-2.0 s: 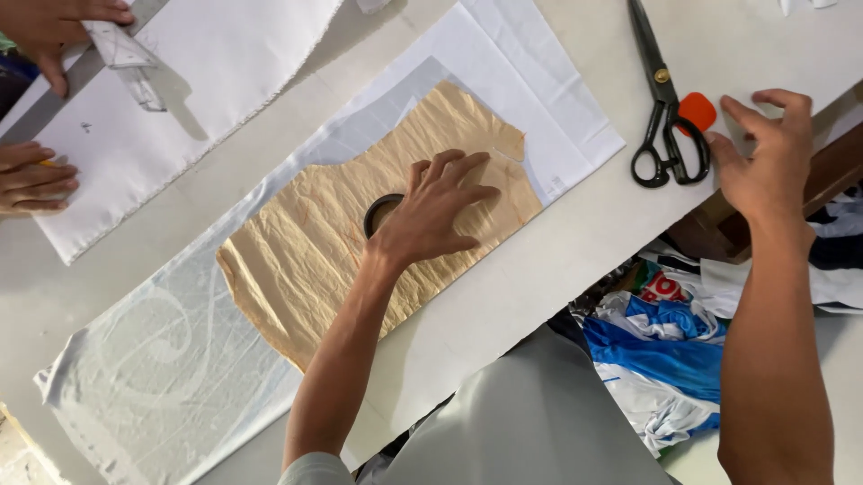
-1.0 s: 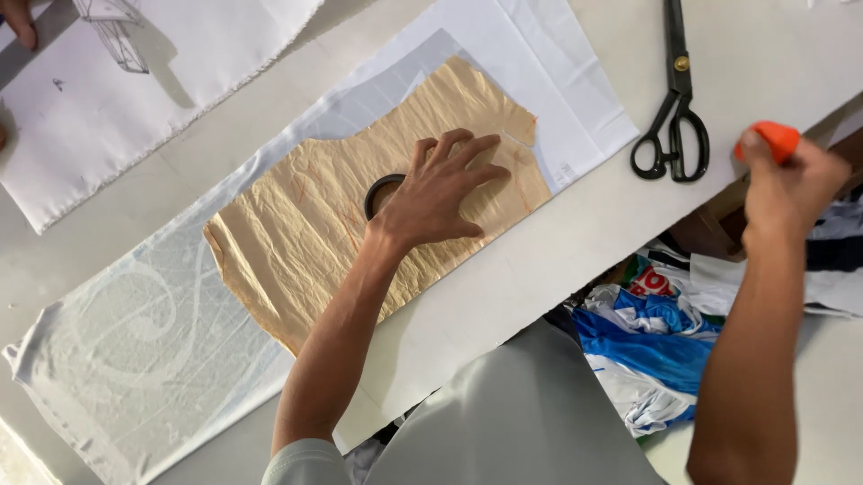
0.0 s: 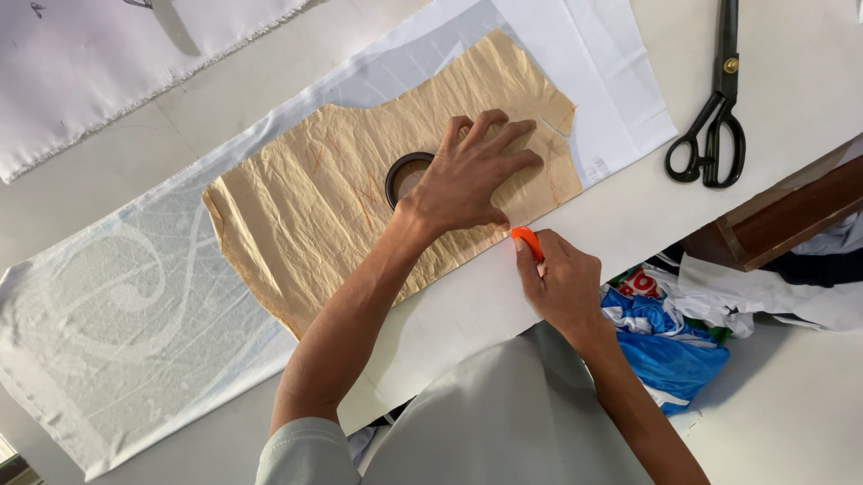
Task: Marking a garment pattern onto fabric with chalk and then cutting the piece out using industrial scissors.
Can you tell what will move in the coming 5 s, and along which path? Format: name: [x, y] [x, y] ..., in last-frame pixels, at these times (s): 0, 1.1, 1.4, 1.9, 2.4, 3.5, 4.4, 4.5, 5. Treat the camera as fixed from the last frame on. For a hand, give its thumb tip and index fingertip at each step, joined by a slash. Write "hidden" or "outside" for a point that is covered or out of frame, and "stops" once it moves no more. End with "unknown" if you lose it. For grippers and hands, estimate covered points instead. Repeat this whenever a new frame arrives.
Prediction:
orange tailor's chalk: [526, 242] [594, 274] [576, 269] [581, 268] [579, 263] [583, 263] [525, 234] [523, 235] [590, 266]
crinkled brown paper pattern: [391, 185] [386, 183] [386, 180] [387, 181] [389, 177] [357, 208] [350, 203] stops
left hand: [498, 234]/[528, 170] [499, 227]/[528, 168] [516, 179]/[537, 152] [543, 140]/[570, 149] [538, 136]/[566, 146] [427, 215]/[430, 211] [493, 213]/[500, 205] stops
right hand: [516, 242]/[528, 253] [586, 268]/[579, 292] [573, 267]/[575, 296] [573, 271]/[586, 301] [572, 264]/[601, 299] [575, 269]/[571, 277] [516, 234]/[526, 253] [514, 235]/[524, 249] [574, 265]/[589, 290]

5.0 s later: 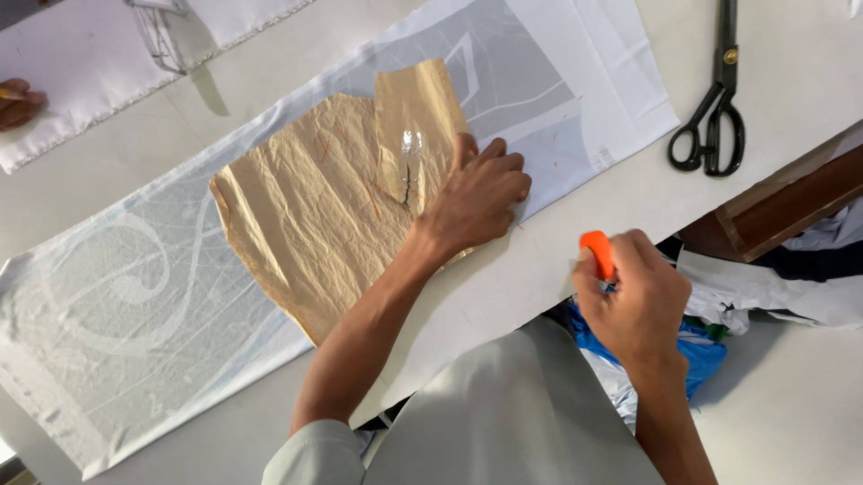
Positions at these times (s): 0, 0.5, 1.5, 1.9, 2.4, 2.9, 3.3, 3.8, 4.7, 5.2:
orange tailor's chalk: [599, 253] [652, 277] [845, 207] [859, 155] outside [847, 182] [821, 203] [783, 234] [616, 189] [626, 207]
small curved cardboard template: hidden hidden hidden hidden hidden hidden outside [757, 188] [559, 172] [556, 172]
left hand: [502, 207]/[508, 200] [411, 167]/[376, 156] [631, 208]/[638, 205] [683, 237]/[688, 239] [680, 217]/[687, 220] [687, 217]/[698, 220] [672, 216]/[682, 218] [703, 208]/[716, 197] [522, 180]/[522, 167] [516, 185]/[531, 159]
right hand: [583, 253]/[599, 277] [637, 269]/[640, 266] [832, 183]/[829, 181] [842, 131]/[843, 122] outside [786, 144]/[779, 149] outside [787, 184]/[775, 189] [589, 160]/[606, 162] [572, 196]/[594, 167]

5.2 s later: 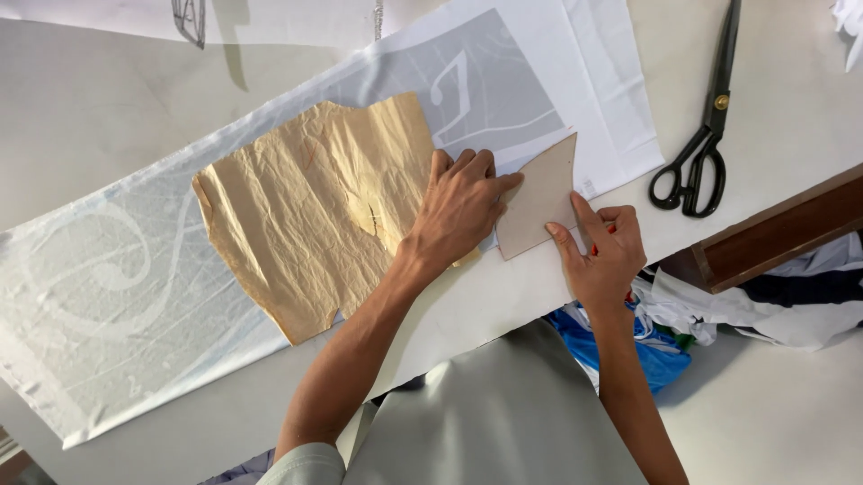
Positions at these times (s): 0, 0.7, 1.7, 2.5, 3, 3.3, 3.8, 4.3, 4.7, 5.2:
orange tailor's chalk: [601, 238] [598, 236] [595, 238] [594, 238] [594, 239] [594, 237] [537, 225] [539, 216] stops
left hand: [498, 206]/[514, 183] [495, 207]/[513, 181] [479, 196]/[528, 185] [487, 198]/[532, 183] [489, 207]/[530, 183] [488, 204]/[528, 183] [487, 202]/[535, 167] [492, 207]/[550, 146] [510, 211]/[546, 166] [537, 260]/[529, 243]
right hand: [552, 221]/[576, 195] [552, 219]/[575, 191] [553, 220]/[570, 193] [552, 219]/[570, 191] [549, 220]/[569, 191] [551, 221]/[571, 192] [561, 230]/[543, 198] [523, 205]/[545, 178] [523, 208]/[542, 177] [518, 212]/[539, 173]

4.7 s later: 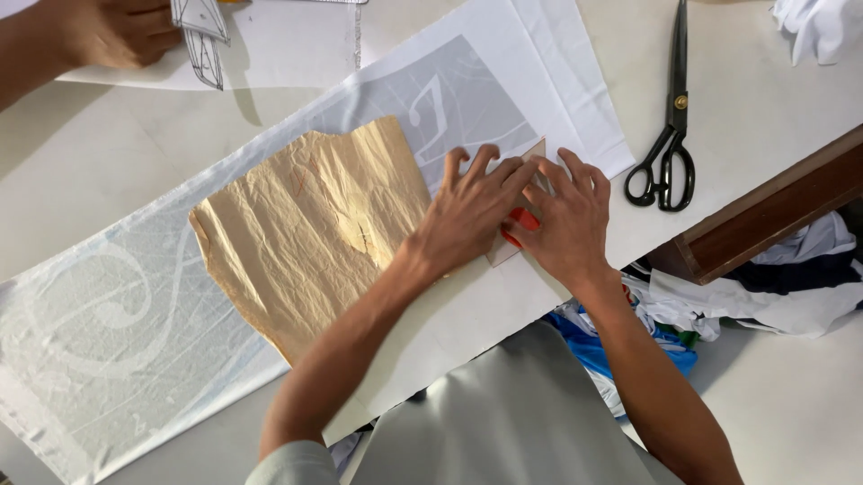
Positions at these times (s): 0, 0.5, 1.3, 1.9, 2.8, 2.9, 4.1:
orange tailor's chalk: [522, 222] [520, 219] [513, 257] [523, 273] [475, 175] [502, 141] hidden
left hand: [493, 221]/[522, 176] [523, 266]/[513, 250] [520, 292]/[542, 277] [528, 306]/[547, 287] [484, 175]/[481, 157] [510, 137]/[511, 120] [539, 132]/[539, 136]
right hand: [506, 218]/[521, 186] [502, 222]/[518, 183] [497, 234]/[516, 185] stops

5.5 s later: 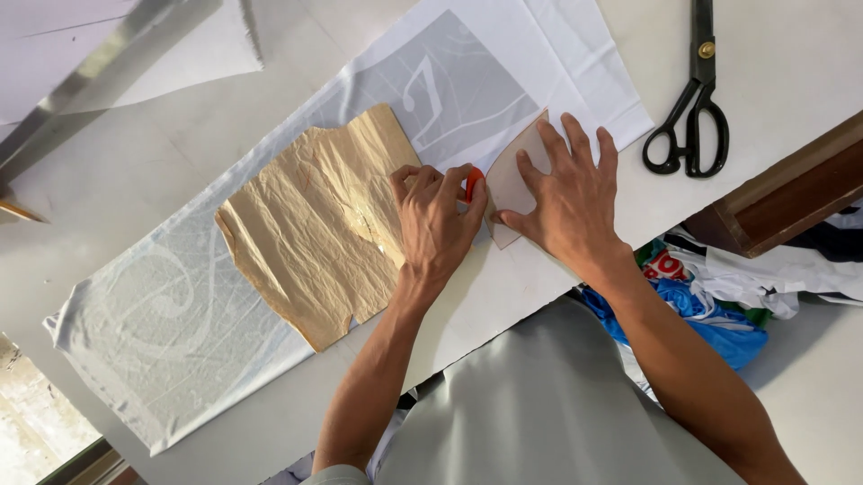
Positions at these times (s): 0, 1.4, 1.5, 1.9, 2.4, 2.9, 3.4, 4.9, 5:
orange tailor's chalk: [472, 185] [486, 242] [489, 245] [501, 282] [521, 308] [576, 295] [585, 280] outside outside
small curved cardboard template: [516, 182] [515, 182] [516, 183] [515, 183] [534, 186] [545, 193] [570, 187] outside outside
left hand: [477, 178]/[472, 172] [490, 238]/[480, 230] [493, 243]/[483, 235] [503, 281]/[499, 269] [521, 305]/[522, 294] [580, 288]/[578, 279] [584, 282]/[576, 274] [552, 235]/[552, 243] [554, 232]/[557, 239]
right hand: [501, 217]/[520, 163] [500, 219]/[526, 166] [500, 219]/[527, 167] [493, 219]/[524, 166] [535, 233]/[596, 193] [572, 225]/[600, 164] [622, 206]/[614, 151] outside outside

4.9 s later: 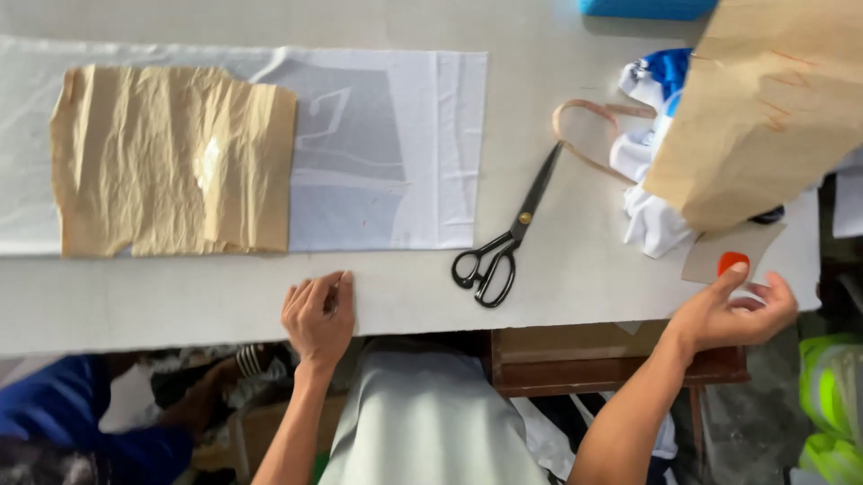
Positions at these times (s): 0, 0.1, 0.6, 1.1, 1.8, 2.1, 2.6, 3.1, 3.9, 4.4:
black tailor's scissors: [520, 226] [520, 226] [528, 225] [494, 285] [318, 346] [308, 339] [307, 337] stops
left hand: [348, 272]/[348, 281] [352, 271]/[352, 280] [354, 279]/[345, 301] [360, 313]/[337, 324] [242, 324]/[210, 336] stops
right hand: [742, 262]/[756, 278] [667, 260]/[671, 260] [494, 281]/[521, 238] [493, 351]/[508, 299] [281, 411]/[322, 369] [266, 399]/[313, 357] stops

